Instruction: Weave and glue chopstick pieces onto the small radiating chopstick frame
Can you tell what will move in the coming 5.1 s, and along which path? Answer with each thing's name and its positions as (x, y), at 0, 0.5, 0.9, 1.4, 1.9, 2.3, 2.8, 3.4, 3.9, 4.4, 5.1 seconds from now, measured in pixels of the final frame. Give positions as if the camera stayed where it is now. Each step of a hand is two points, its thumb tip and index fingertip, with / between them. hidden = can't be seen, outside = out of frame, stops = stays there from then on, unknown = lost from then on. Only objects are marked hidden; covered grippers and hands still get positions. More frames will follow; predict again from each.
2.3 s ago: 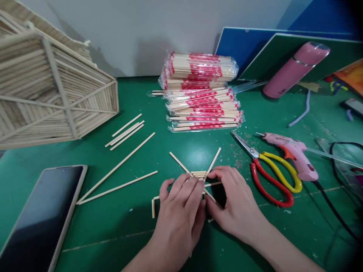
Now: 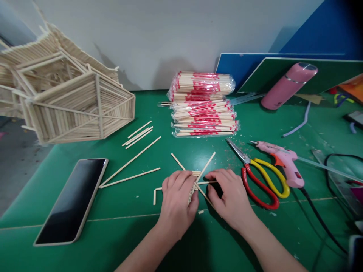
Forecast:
left hand: (192, 190)/(199, 180) (192, 192)/(197, 173) (191, 192)/(196, 172) (193, 191)/(196, 171) (191, 197)/(198, 181) (192, 194)/(198, 184) (191, 193)/(198, 183) (192, 193)/(199, 183) (194, 192)/(197, 178) (195, 192)/(199, 185) (197, 196)/(199, 179)
right hand: (211, 187)/(205, 180) (208, 190)/(200, 184) (214, 176)/(211, 177) (245, 173)/(251, 154) (203, 192)/(199, 183) (201, 190)/(200, 181) (201, 189)/(199, 182) (201, 190)/(199, 183) (202, 191)/(199, 184) (202, 190)/(200, 184) (227, 181)/(224, 170)

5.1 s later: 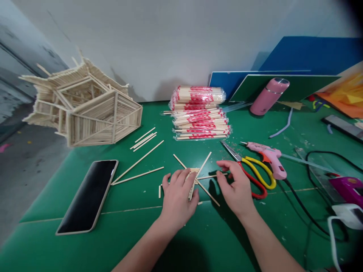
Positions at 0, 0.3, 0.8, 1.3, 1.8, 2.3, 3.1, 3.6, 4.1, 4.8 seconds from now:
left hand: (196, 188)/(198, 174) (195, 190)/(199, 182) (194, 184)/(200, 180) (195, 184)/(200, 180) (187, 185)/(193, 179) (188, 185)/(200, 180) (200, 201)/(204, 196) (197, 199)/(199, 202) (195, 188)/(197, 194) (196, 183)/(198, 182)
right hand: (220, 173)/(217, 164) (232, 167)/(231, 160) (226, 170)/(224, 163) (222, 171)/(220, 164) (215, 193)/(209, 187) (204, 204)/(200, 206) (261, 169)/(265, 162) (269, 165)/(275, 159) stops

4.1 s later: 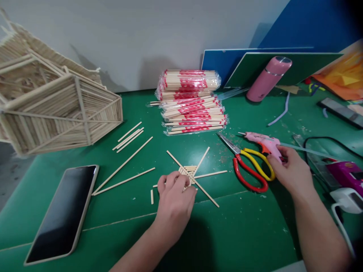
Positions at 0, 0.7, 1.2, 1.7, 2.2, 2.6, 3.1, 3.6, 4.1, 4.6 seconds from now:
left hand: (191, 189)/(195, 196) (192, 184)/(195, 183) (192, 182)/(194, 183) (189, 184)/(194, 183) (189, 184)/(194, 181) (189, 184)/(194, 182) (189, 185)/(196, 185) (191, 192)/(194, 193) (188, 194)/(192, 185) (189, 196)/(192, 184)
right hand: (268, 157)/(274, 149) (268, 157)/(275, 148) (267, 157)/(275, 149) (268, 156)/(275, 149) (268, 157)/(276, 149) (268, 156)/(275, 148) (268, 156)/(275, 149) (268, 157)/(274, 150) (249, 164)/(254, 150) (198, 184)/(196, 178)

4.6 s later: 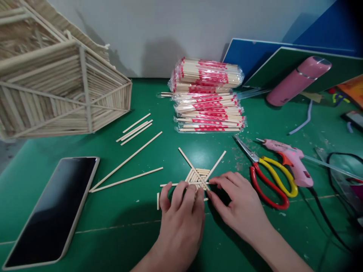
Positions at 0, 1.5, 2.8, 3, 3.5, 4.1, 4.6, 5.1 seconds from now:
short cut chopstick piece: (158, 201) (158, 201) (158, 201) (158, 201) (158, 201) (155, 200) (150, 199) (180, 210)
left hand: (202, 205)/(205, 191) (207, 204)/(209, 199) (209, 224)/(211, 228) (209, 224)/(211, 229) (213, 228)/(212, 230) (159, 197)/(151, 205) (151, 203)/(149, 204) (176, 212)/(180, 214)
right hand: (213, 193)/(210, 185) (263, 188)/(259, 176) (292, 168)/(296, 163) (291, 167)/(295, 162) (290, 167)/(296, 162) (290, 166)/(294, 160) (289, 166)/(296, 161) (291, 165)/(304, 158)

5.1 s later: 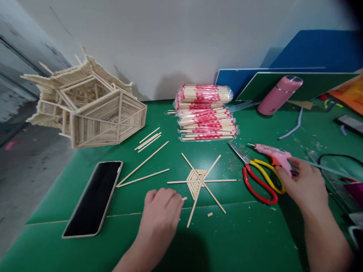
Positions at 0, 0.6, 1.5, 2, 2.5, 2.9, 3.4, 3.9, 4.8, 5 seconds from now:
short cut chopstick piece: (183, 199) (202, 193) (201, 187) stops
left hand: (179, 199)/(182, 202) (196, 193)/(199, 197) (197, 186)/(202, 188) (198, 187)/(202, 189) (197, 187)/(200, 193) (198, 186)/(200, 193) stops
right hand: (279, 165)/(291, 159) (208, 192)/(203, 191) (210, 191)/(206, 186) (210, 189)/(206, 185) (210, 189)/(207, 186) (211, 188)/(207, 187) (210, 186)/(207, 188) (210, 186)/(208, 188) (212, 186)/(209, 188) (218, 182)/(214, 181)

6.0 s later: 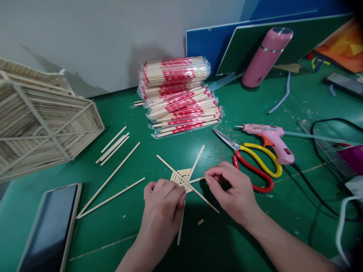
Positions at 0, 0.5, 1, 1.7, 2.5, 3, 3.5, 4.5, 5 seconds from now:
radiating chopstick frame: (187, 182) (187, 182) (187, 183) (187, 183) (188, 182) (187, 186) (182, 192) stops
short cut chopstick piece: (187, 191) (187, 191) (187, 191) (188, 190) (189, 190) (187, 198) (193, 222) (192, 215) (167, 188)
left hand: (184, 195)/(188, 198) (184, 192)/(187, 197) (185, 191)/(186, 198) (185, 190)/(186, 198) (185, 190)/(187, 198) (183, 198)/(186, 203) (185, 225)/(192, 227) (187, 221)/(194, 227) (167, 191)/(175, 191)
right hand: (210, 178)/(205, 179) (206, 182)/(201, 183) (199, 190)/(196, 192) (198, 190)/(196, 193) (198, 190)/(197, 194) (200, 196)/(193, 188) (198, 228)/(187, 229) (213, 209)/(201, 196) (260, 163)/(256, 151)

